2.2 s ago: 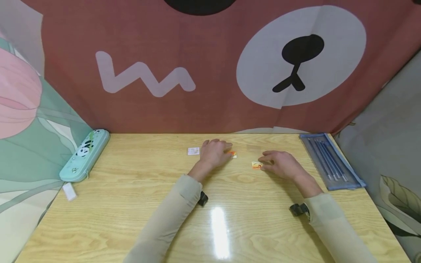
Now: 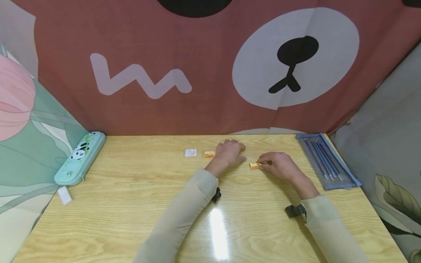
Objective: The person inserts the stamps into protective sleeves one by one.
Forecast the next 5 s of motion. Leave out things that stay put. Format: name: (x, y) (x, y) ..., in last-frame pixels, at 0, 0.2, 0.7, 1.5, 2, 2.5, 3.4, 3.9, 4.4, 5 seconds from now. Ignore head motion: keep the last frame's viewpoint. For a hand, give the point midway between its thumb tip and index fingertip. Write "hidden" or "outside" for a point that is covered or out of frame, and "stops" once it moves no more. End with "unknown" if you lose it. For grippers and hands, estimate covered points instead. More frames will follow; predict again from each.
orange and yellow stamp: (255, 166) (255, 166) (257, 160) (251, 150) (248, 144) (248, 143) (246, 145) stops
clear plastic stamp sleeve: hidden (248, 156) (248, 155) (227, 149) (223, 146) stops
left hand: (248, 154) (248, 156) (246, 155) (227, 143) (224, 146) (222, 146) (223, 150) (222, 146) (221, 146) (224, 147)
right hand: (260, 165) (260, 165) (262, 161) (256, 148) (252, 143) (252, 142) (251, 143) stops

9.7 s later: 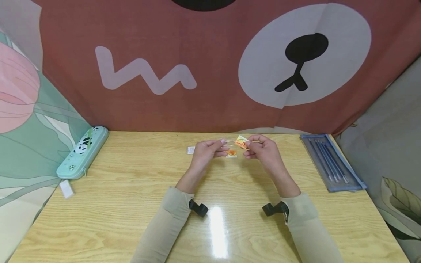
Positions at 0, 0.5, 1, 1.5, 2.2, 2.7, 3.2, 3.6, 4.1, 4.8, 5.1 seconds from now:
left hand: (228, 141) (227, 141) (227, 141) (227, 142) (229, 142) (233, 143) (234, 141) (234, 145) stops

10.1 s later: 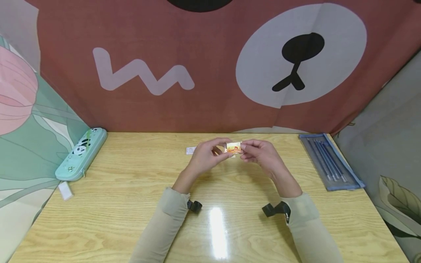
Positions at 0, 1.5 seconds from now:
orange and yellow stamp: (234, 148) (250, 144)
clear plastic stamp sleeve: (234, 148) (250, 144)
right hand: (242, 145) (259, 143)

